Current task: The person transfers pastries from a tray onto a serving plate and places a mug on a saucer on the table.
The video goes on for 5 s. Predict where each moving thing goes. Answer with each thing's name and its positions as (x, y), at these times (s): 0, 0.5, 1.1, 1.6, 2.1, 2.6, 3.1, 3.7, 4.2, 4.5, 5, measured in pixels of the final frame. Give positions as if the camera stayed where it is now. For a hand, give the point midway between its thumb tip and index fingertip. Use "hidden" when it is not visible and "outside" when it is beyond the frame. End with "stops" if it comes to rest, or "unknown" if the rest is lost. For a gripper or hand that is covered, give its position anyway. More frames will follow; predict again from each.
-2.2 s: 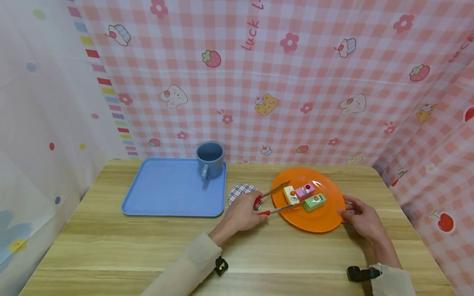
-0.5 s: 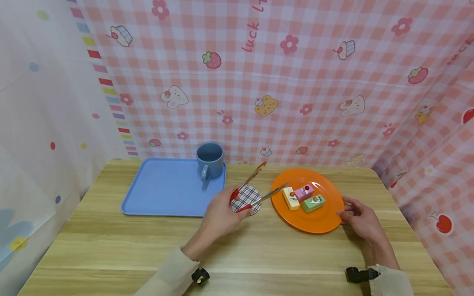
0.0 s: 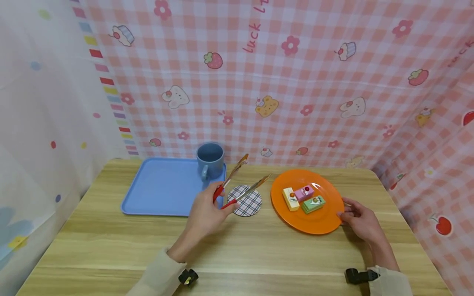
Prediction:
red-handled metal tongs: (227, 195) (212, 192) (194, 191) (180, 194) (165, 197) (150, 202) (142, 208) (136, 216) (136, 219) stops
left hand: (232, 193) (217, 189) (201, 189) (188, 191) (171, 193) (157, 197) (148, 204) (143, 212) (141, 216) (142, 219) (144, 221)

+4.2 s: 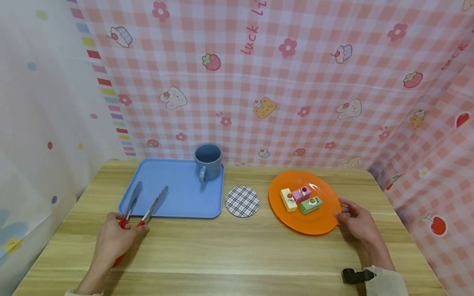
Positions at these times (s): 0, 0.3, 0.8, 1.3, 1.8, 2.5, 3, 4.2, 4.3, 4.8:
left hand: (139, 217) (140, 220) (141, 223) (138, 213) (140, 201) (159, 187) (174, 183) (194, 174) (196, 174) (201, 173)
right hand: (331, 204) (331, 204) (331, 205) (331, 205) (331, 204) (332, 200) (328, 196) (294, 188) (290, 188) (269, 191)

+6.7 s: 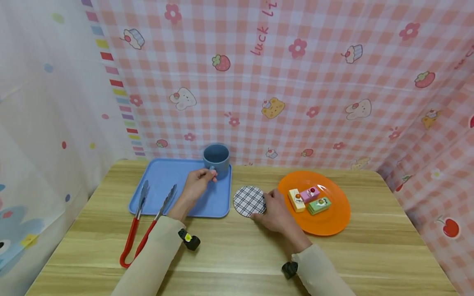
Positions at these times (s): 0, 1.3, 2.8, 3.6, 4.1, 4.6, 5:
blue mug: (216, 161) (220, 166) (234, 171) (245, 179) (249, 184) stops
left hand: (216, 171) (214, 175) (226, 182) (235, 190) (239, 195) stops

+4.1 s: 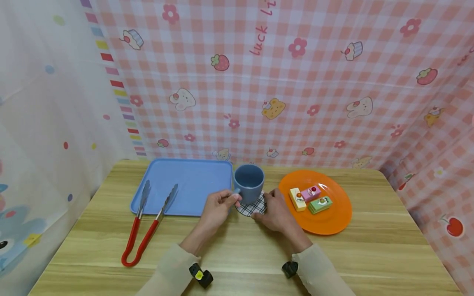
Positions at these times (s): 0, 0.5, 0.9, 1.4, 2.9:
left hand: (239, 195) (241, 198) (240, 198) (230, 189) (179, 182)
right hand: (255, 203) (255, 204) (255, 203) (257, 200) (298, 186)

